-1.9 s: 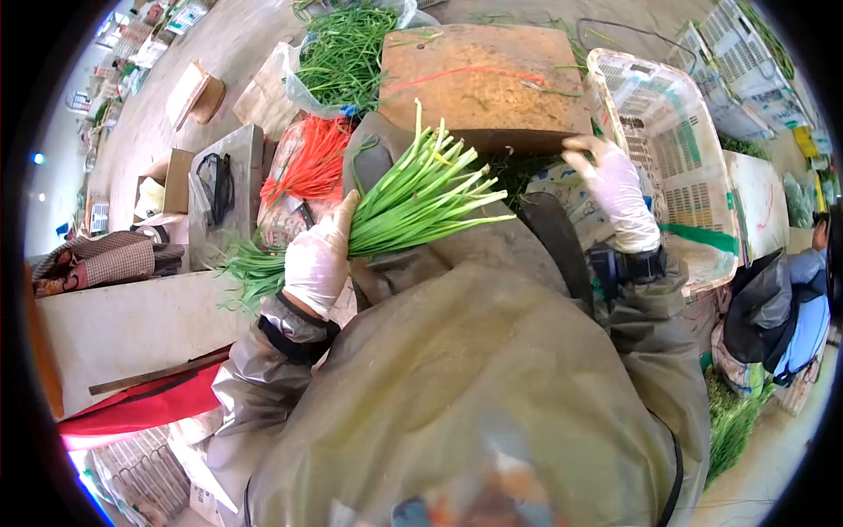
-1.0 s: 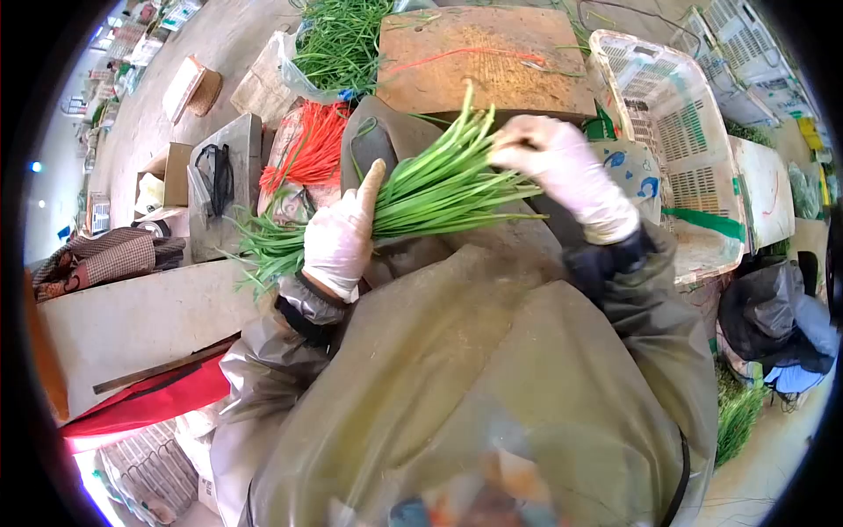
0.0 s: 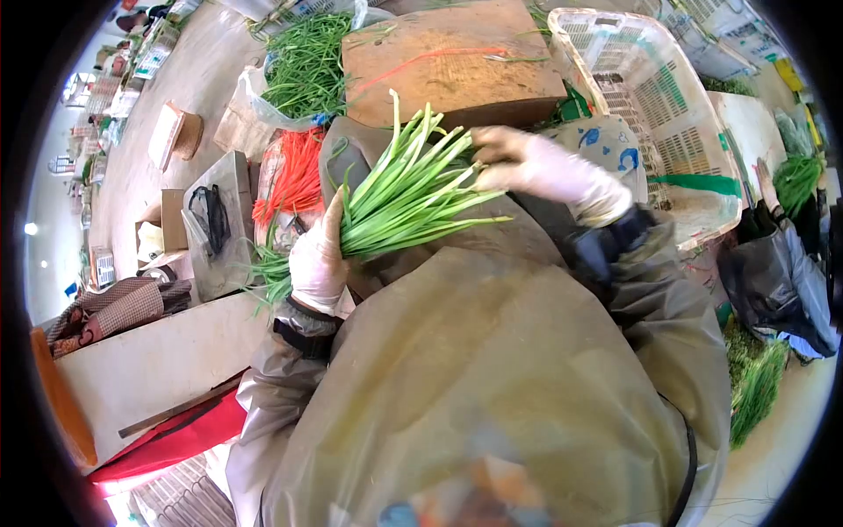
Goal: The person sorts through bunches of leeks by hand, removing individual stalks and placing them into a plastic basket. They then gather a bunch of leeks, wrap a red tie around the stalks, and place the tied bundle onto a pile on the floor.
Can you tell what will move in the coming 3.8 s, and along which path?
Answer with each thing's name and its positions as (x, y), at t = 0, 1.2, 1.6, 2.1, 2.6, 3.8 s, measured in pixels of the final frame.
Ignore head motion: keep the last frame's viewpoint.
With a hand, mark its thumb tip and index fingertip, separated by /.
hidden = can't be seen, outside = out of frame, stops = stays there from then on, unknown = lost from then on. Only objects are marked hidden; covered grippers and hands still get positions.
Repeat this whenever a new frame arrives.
bunch of green leeks: (375, 215) (391, 210) (341, 207) (355, 206) (504, 118) (486, 150)
left hand: (346, 240)/(341, 185) (366, 249)/(355, 203) (349, 281)/(362, 233) (352, 264)/(375, 228) (430, 193)/(408, 97) (409, 97)/(441, 77)
right hand: (481, 172)/(474, 145) (491, 120)/(479, 123) (583, 99)/(571, 100) (485, 63)/(472, 57) (471, 28)/(462, 34) (393, 83)/(393, 88)

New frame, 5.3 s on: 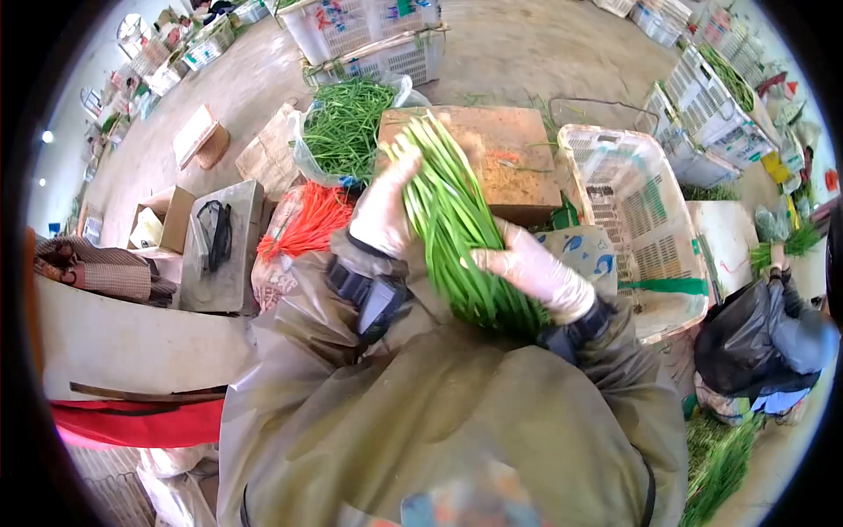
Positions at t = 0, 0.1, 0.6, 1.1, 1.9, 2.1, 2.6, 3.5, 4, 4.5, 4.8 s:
bunch of green leeks: (458, 231) (467, 246) (503, 234) (473, 246) (498, 262) (491, 250) (487, 252) (360, 175) (491, 222) (499, 226) (471, 196)
left hand: (416, 144)/(448, 121) (441, 181)/(481, 157) (505, 170)/(527, 173) (455, 184)/(496, 163) (513, 204)/(518, 192) (502, 197)/(509, 172) (495, 199)/(517, 178) (229, 136)/(240, 129) (533, 314)/(531, 304) (506, 201)/(516, 199) (450, 143)/(456, 145)
right hand: (468, 253)/(452, 221) (476, 261)/(465, 234) (471, 151)/(472, 137) (718, 79)/(713, 79) (468, 159)/(472, 144) (523, 85)/(530, 82) (524, 128)/(519, 114) (585, 206)/(578, 198) (582, 223)/(575, 219) (507, 211)/(502, 183) (461, 199)/(467, 185)

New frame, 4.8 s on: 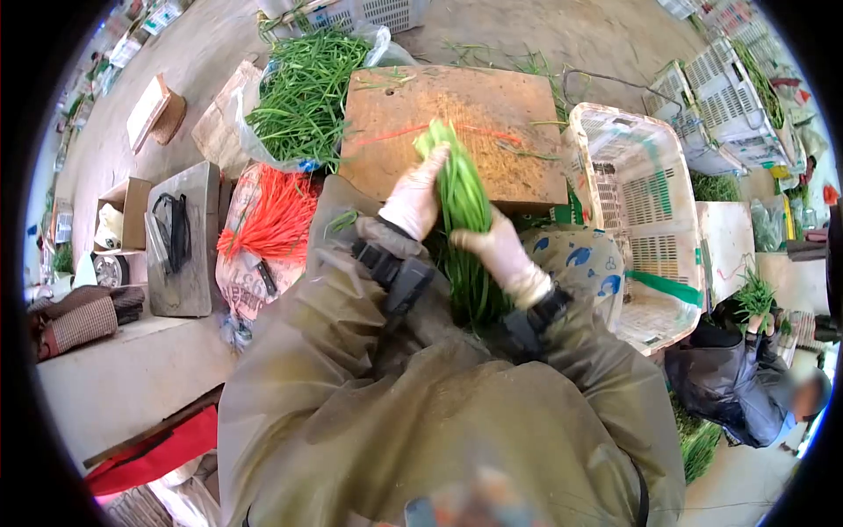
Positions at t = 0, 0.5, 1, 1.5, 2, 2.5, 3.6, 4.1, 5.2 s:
bunch of green leeks: (465, 211) (456, 170) (458, 152) stops
thick bunch of green leeks: hidden hidden (622, 182) (597, 173) (577, 173) (668, 166) (658, 180) (571, 108) (377, 270)
left hand: (441, 148)/(449, 146) (605, 347)/(659, 318) (646, 255)/(668, 248) (541, 177)/(532, 168) (554, 191)/(546, 186) (576, 180)/(578, 168) (606, 170)/(624, 179) (554, 129)/(599, 127) (357, 396)/(380, 349)
right hand: (454, 231)/(461, 203) (463, 126)/(491, 111) (629, 212)/(628, 210) (567, 184)/(580, 184) (554, 177)/(553, 175) (646, 204)/(645, 198) (623, 270)/(651, 214) (603, 137)/(603, 124) (668, 269)/(649, 256)

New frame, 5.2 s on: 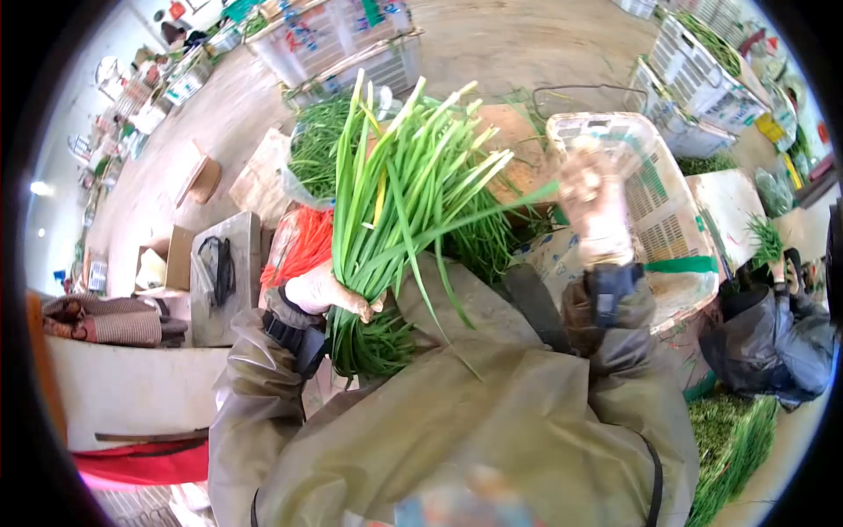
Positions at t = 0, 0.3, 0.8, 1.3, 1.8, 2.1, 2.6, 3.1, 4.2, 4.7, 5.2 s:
thick bunch of green leeks: (389, 231) (403, 249) (417, 279) (401, 285) (417, 301) (405, 303) (391, 314) (395, 318) (387, 325) stops
left hand: (370, 311)/(390, 279) (384, 338)/(399, 295) (394, 346)/(395, 291) (373, 340)/(368, 292) (377, 345)/(371, 296) (360, 340)/(362, 293) (341, 311)/(366, 276) (345, 312)/(375, 280) (336, 322)/(361, 291) stops
right hand: (581, 158)/(564, 157) (481, 199)/(477, 202) (480, 231)/(472, 235) (554, 244)/(549, 227) (507, 221)/(515, 215) (507, 226)/(517, 207) (518, 246)/(521, 234) (506, 249)/(509, 246) (570, 233)/(577, 225) (509, 232)/(512, 225) (533, 272)/(524, 276)

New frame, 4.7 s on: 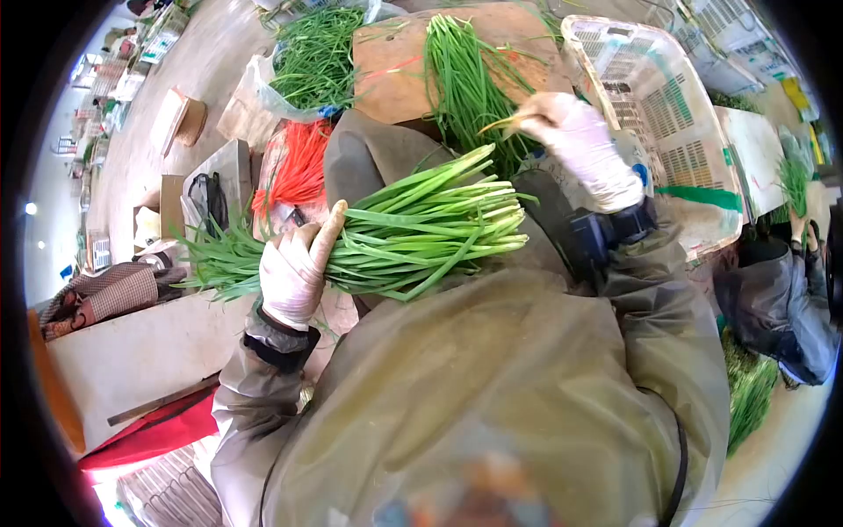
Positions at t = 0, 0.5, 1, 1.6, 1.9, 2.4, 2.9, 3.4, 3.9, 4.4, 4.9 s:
thick bunch of green leeks: (382, 244) (377, 238) (385, 242) (382, 239) (388, 232) (410, 208) (396, 200) (404, 201) (409, 198) (436, 194) (398, 196)
left hand: (316, 242)/(342, 200) (317, 239)/(339, 195) (325, 241)/(353, 202) (325, 237)/(356, 198) (330, 233)/(360, 191) (373, 292)/(385, 218) (384, 297)/(385, 227) (381, 290)/(384, 239) (393, 292)/(404, 244) (407, 293)/(415, 241) (364, 284)/(376, 259)
right hand: (526, 123)/(528, 116) (558, 172)/(545, 177) (490, 163)/(485, 154) (529, 105)/(521, 105) (501, 151)/(502, 150) (503, 123)/(485, 116) (571, 102)/(564, 103) (513, 76)/(506, 73) (490, 122)/(516, 111) (524, 100)/(530, 85) (519, 74)/(515, 74)

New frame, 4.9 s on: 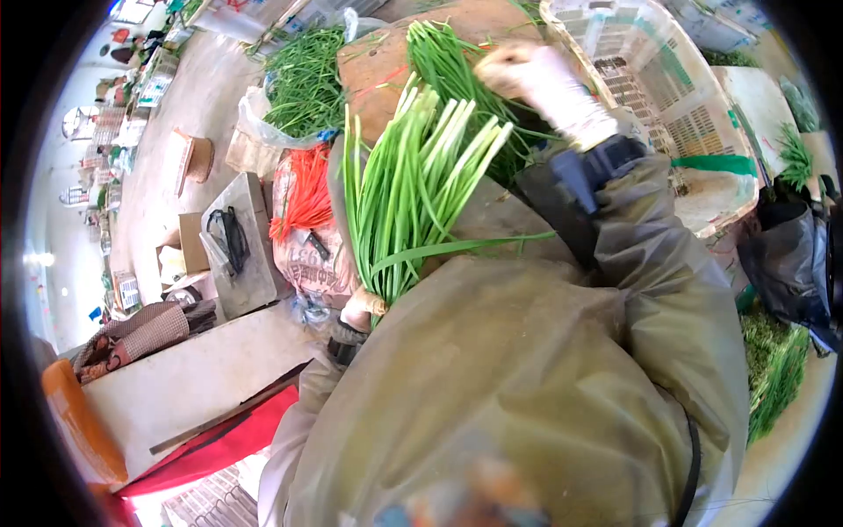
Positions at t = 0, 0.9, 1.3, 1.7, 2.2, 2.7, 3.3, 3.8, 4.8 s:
thick bunch of green leeks: (402, 211) (427, 202) (432, 208) (399, 224) (427, 154) hidden (467, 166) (486, 200) (421, 135)
left hand: (379, 301)/(389, 274) (427, 299)/(427, 251) (423, 303)/(429, 254) (333, 222)/(348, 161) (256, 160)/(270, 141) (193, 100)/(222, 53) (381, 56)/(468, 34) (444, 114)/(467, 90) outside
right hand: (489, 74)/(488, 73) (461, 84)/(430, 74) (464, 99)/(441, 95) (419, 111)/(406, 106) outside unknown

